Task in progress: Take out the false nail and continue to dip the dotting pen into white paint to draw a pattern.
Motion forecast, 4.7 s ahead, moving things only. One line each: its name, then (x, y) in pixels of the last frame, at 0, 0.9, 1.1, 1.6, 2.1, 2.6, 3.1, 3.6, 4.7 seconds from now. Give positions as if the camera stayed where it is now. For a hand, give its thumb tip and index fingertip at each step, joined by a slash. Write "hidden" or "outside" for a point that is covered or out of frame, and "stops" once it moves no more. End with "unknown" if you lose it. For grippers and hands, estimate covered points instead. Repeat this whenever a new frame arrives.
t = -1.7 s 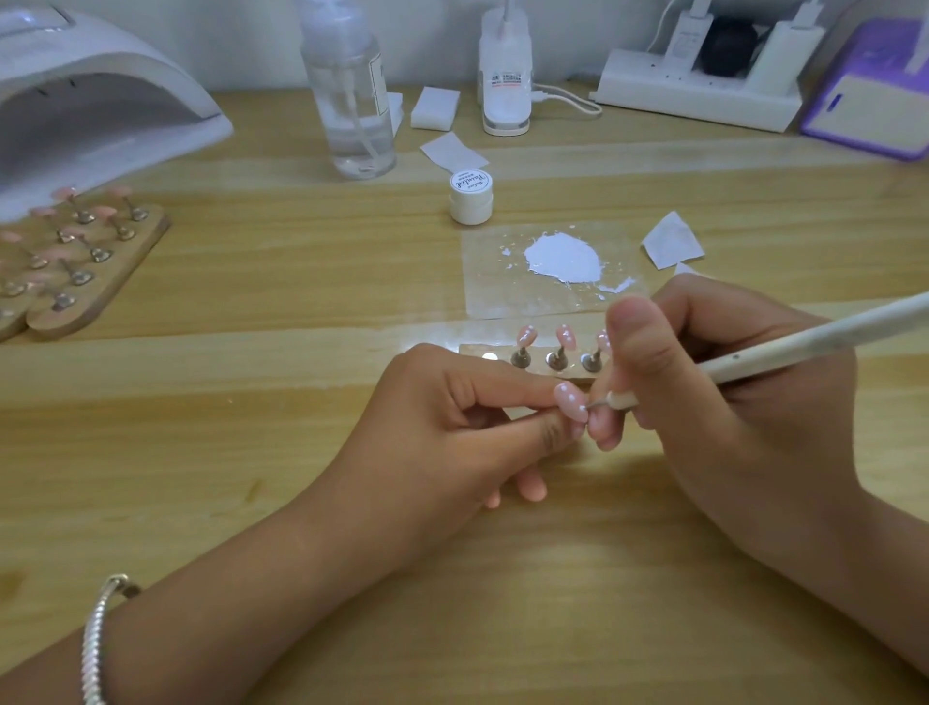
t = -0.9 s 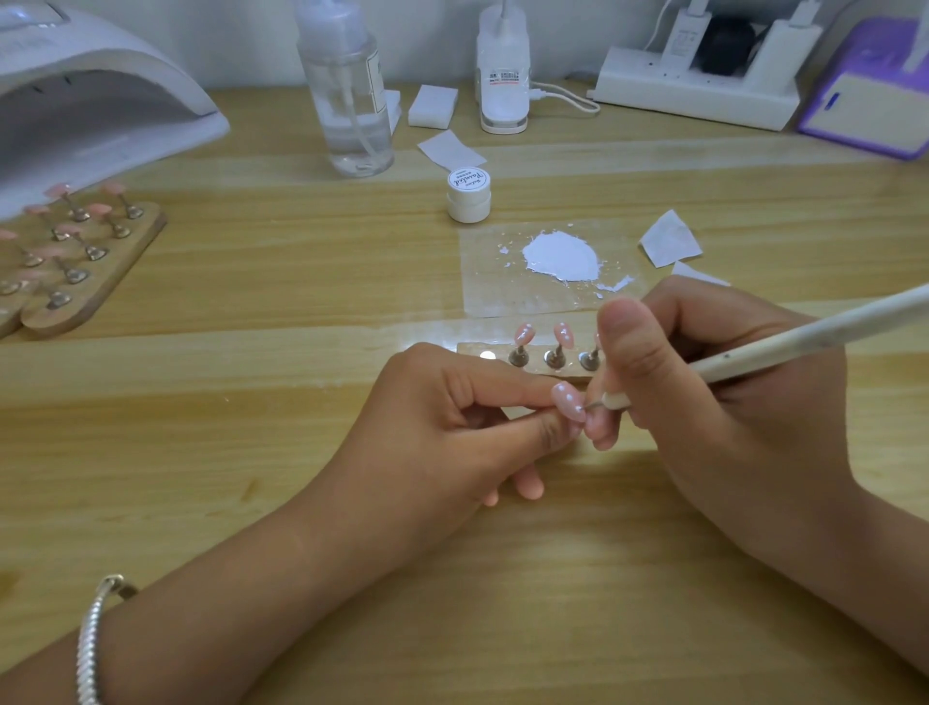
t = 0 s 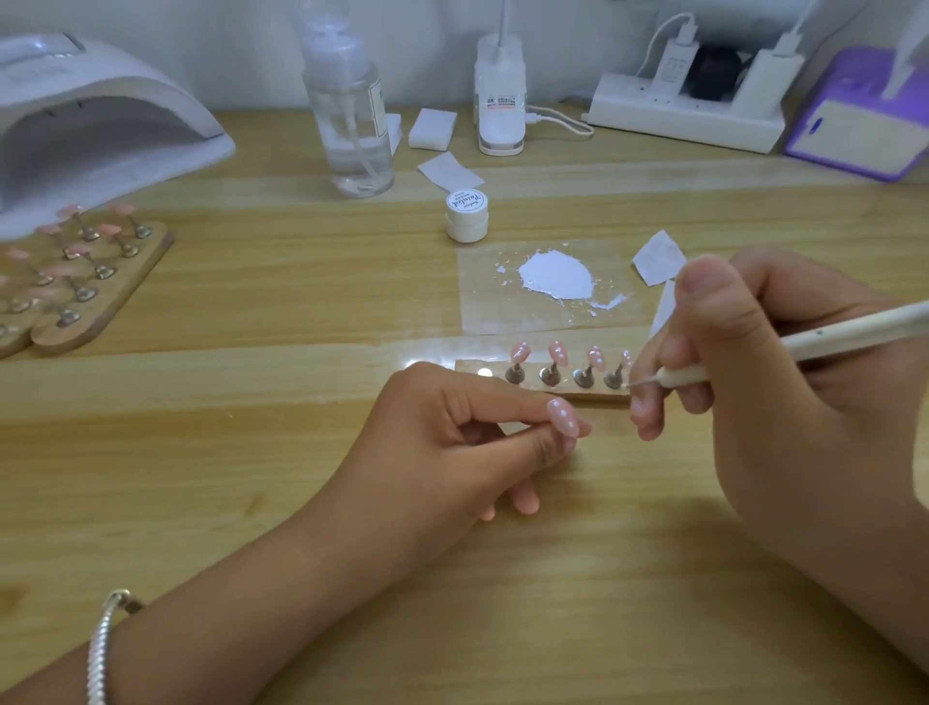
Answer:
white dotting pen: (820, 343) (598, 186) (595, 181) (647, 167) (828, 365) (773, 397) (754, 391) (749, 388) (861, 329)
right hand: (698, 256)/(696, 364) (542, 172)/(564, 230) (545, 173)/(563, 228) (587, 110)/(580, 197) (700, 287)/(681, 400) (647, 324)/(652, 415) (617, 330)/(623, 423) (605, 336)/(605, 417) (782, 214)/(774, 333)

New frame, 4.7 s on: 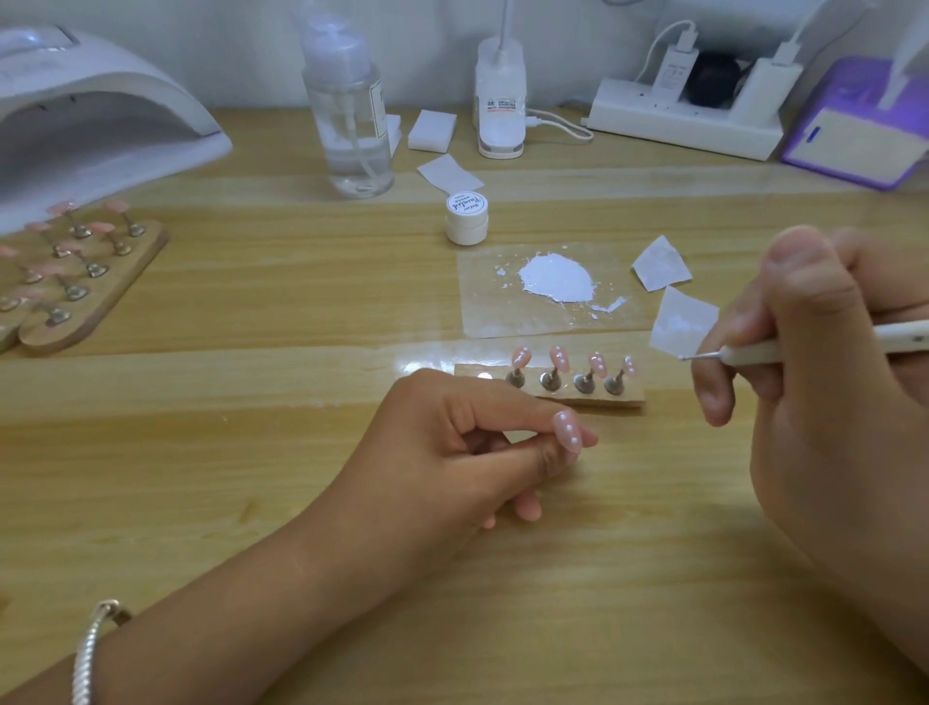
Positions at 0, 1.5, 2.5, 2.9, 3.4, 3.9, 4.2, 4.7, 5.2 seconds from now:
white dotting pen: (871, 340) (749, 340) (752, 332) (851, 267) (792, 372) (759, 393) (781, 371) (765, 392) (763, 440)
pink dotted false nail on metal peg: (568, 432) (469, 345) (484, 360) (484, 348) (594, 408) (563, 374) (555, 373) (557, 373) (555, 360)
white square wipe: (682, 323) (678, 324) (665, 328) (728, 270) (608, 367) (600, 381) (620, 404) (606, 411) (601, 428)
left hand: (582, 437)/(598, 437) (489, 357)/(477, 360) (514, 366)/(503, 356) (510, 355)/(498, 354) (622, 423)/(618, 373) (595, 399)/(599, 364) (585, 399)/(596, 375) (587, 412)/(596, 385) (565, 369)/(573, 350)
right hand: (790, 223)/(782, 343) (668, 335)/(671, 334) (665, 341)/(677, 333) (768, 239)/(774, 221) (625, 364)/(675, 298) (595, 357)/(595, 345) (664, 323)/(602, 332) (623, 351)/(610, 362) (588, 381)/(597, 386)

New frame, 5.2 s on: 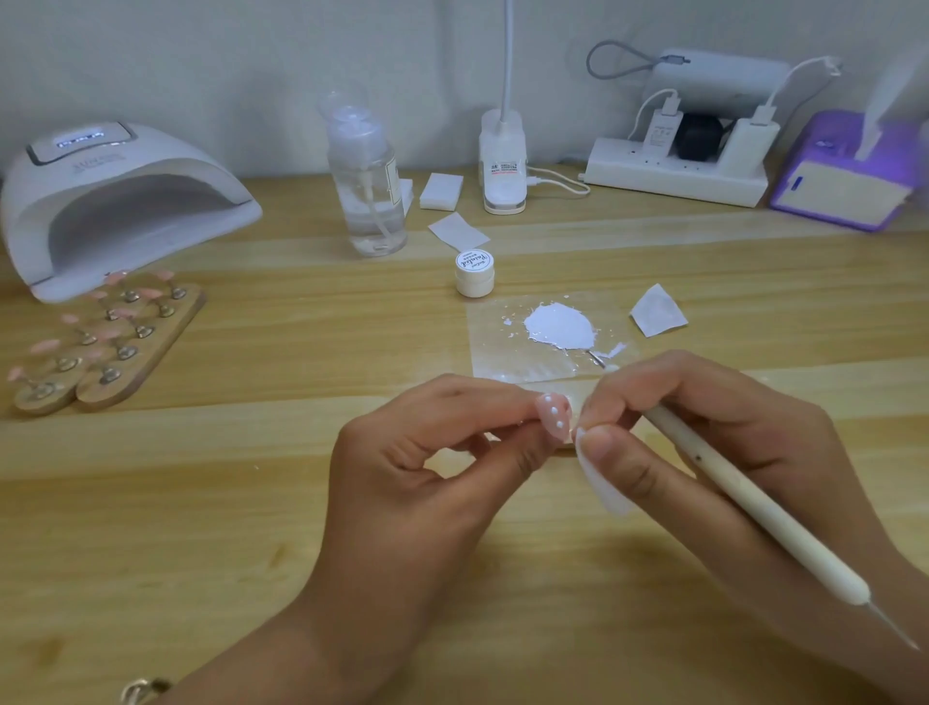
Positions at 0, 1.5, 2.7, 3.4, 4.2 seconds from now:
white dotting pen: (740, 490) (737, 489) (785, 399) (771, 363) (777, 377)
pink dotted false nail on metal peg: (555, 416) (565, 426) (495, 407) hidden hidden
white square wipe: (601, 475) (600, 470) (666, 389) (690, 374) (693, 381)
left hand: (564, 424)/(570, 407) (581, 440)/(588, 425) (510, 423)/(508, 404) (586, 456)/(570, 370) (644, 411)/(642, 430)
right hand: (584, 435)/(593, 439) (588, 441)/(598, 438) (660, 346)/(675, 354) (676, 344)/(685, 354) (686, 348)/(687, 358)

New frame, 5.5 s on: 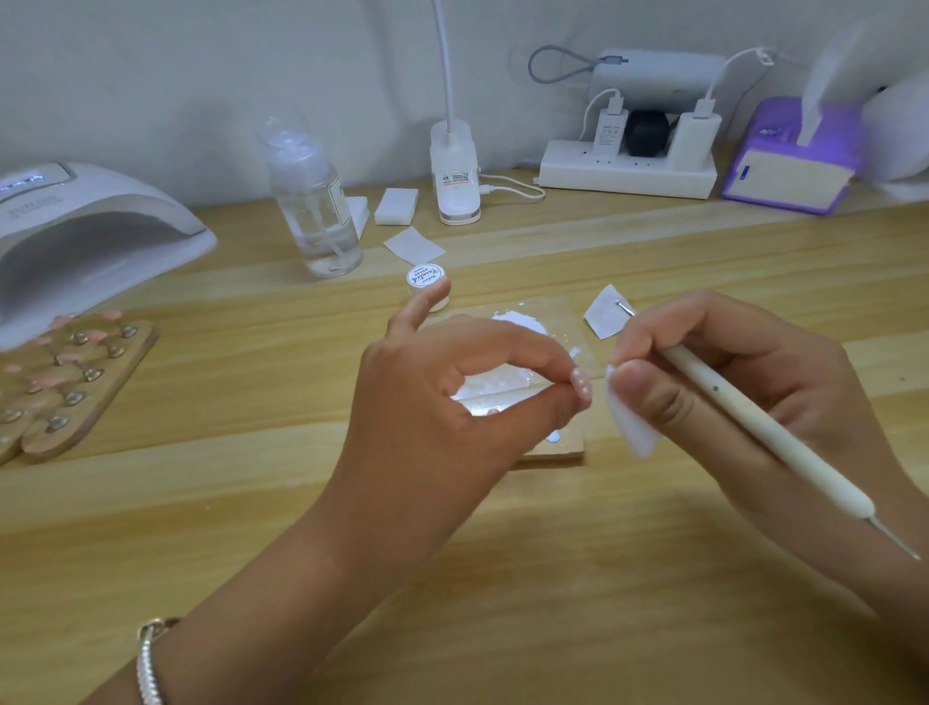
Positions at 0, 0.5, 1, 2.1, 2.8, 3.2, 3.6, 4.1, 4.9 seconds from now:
white dotting pen: (755, 419) (743, 425) (739, 424) (770, 387) (700, 435) (694, 434) (695, 436) (697, 435) (701, 417)
small pink dotted false nail on metal peg: (581, 387) (591, 391) (596, 395) (601, 384) (594, 363) (592, 363) (595, 362) (597, 358) (585, 390)
white square wipe: (631, 419) (625, 421) (625, 418) (654, 378) (619, 405) (615, 402) (618, 403) (620, 404) (631, 392)
left hand: (597, 391)/(573, 384) (602, 396)/(596, 392) (608, 398)/(602, 394) (609, 389)/(602, 387) (600, 377)/(598, 386) (600, 384)/(601, 382) (602, 377)/(603, 378) (605, 376)/(602, 384) (599, 387)/(593, 399)
right hand: (624, 376)/(626, 375) (613, 376)/(618, 374) (613, 373)/(617, 371) (653, 327)/(659, 337) (619, 367)/(629, 372) (618, 367)/(620, 378) (617, 366)/(623, 377) (621, 369)/(626, 378) (635, 360)/(635, 360)

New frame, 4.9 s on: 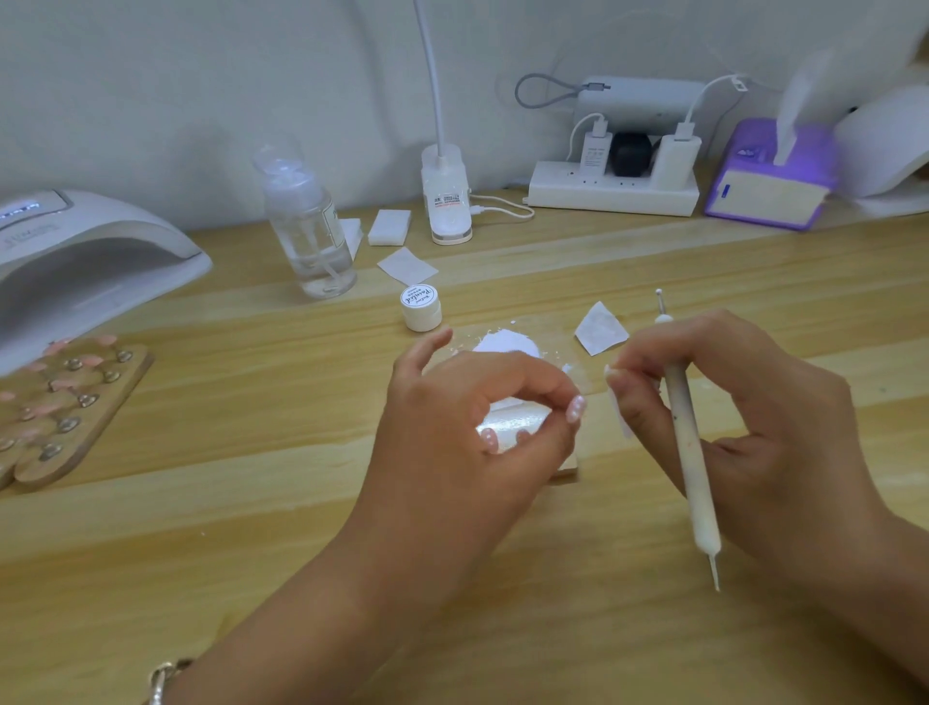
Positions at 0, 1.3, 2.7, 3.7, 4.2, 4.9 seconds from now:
white dotting pen: (688, 433) (679, 433) (697, 448) (701, 439) (743, 387) (709, 438)
small pink dotted false nail on metal peg: (575, 410) (549, 449) stops
pink dotted false nail on metal peg: hidden (524, 441) (571, 404) (589, 425) (595, 431) (561, 386)
white square wipe: (620, 410) (617, 415) (598, 433) (611, 422) (650, 367) (614, 421)
left hand: (588, 406)/(583, 418) (549, 447)/(533, 432) (589, 402)/(592, 410) (601, 422)/(611, 435) (606, 427)/(603, 437) (591, 409)/(575, 395)
right hand: (622, 378)/(622, 378) (614, 377)/(617, 380) (591, 395)/(602, 396) (594, 384)/(609, 385) (650, 330)/(661, 336) (597, 385)/(616, 386)

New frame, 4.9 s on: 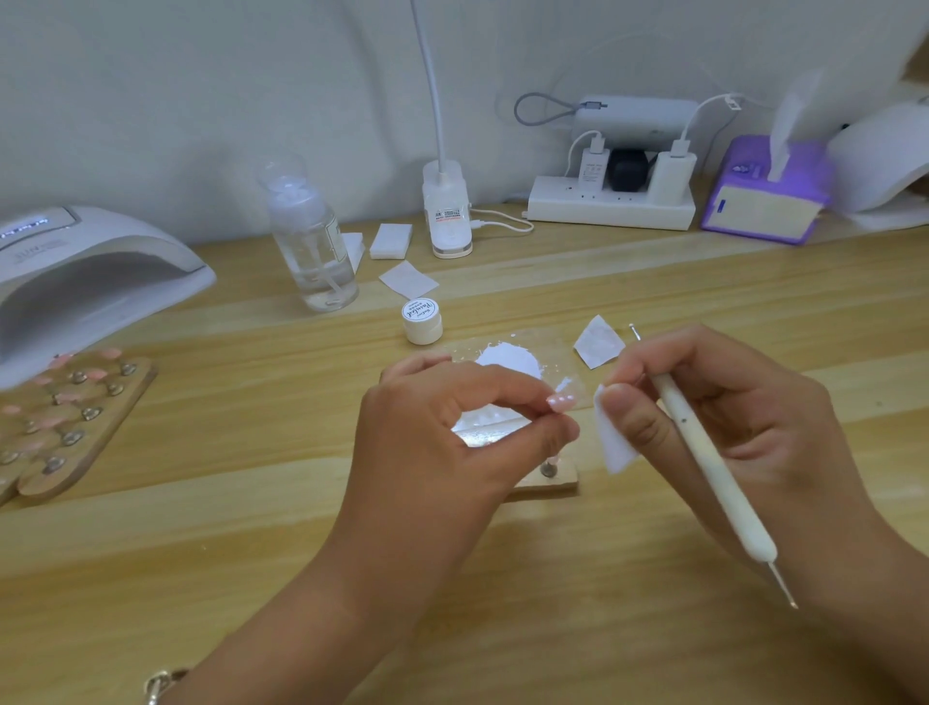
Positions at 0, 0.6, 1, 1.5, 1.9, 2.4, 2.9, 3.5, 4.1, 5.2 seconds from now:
white dotting pen: (705, 454) (694, 461) (695, 443) (689, 456) (681, 465) (673, 469) (668, 470) (669, 467) (660, 460) (643, 447)
pink dotted false nail on metal peg: (560, 401) (570, 420) (577, 422) (568, 387) (576, 401) (574, 403) (576, 406) (579, 404) (580, 408) (533, 451)
left hand: (589, 425)/(573, 411) (581, 428)/(576, 432) (593, 442)/(582, 437) (593, 424)/(589, 410) (596, 434)/(580, 420) (593, 435)/(581, 424) (594, 435)/(577, 426) (602, 434)/(583, 408) (603, 439)/(584, 398) (561, 467)/(563, 431)
right hand: (595, 400)/(614, 401) (592, 410)/(605, 413) (600, 394)/(613, 399) (610, 389)/(615, 387) (605, 401)/(604, 397) (604, 405)/(605, 408) (603, 404)/(597, 409) (608, 402)/(601, 403) (602, 406)/(601, 408) (596, 422)/(601, 419)

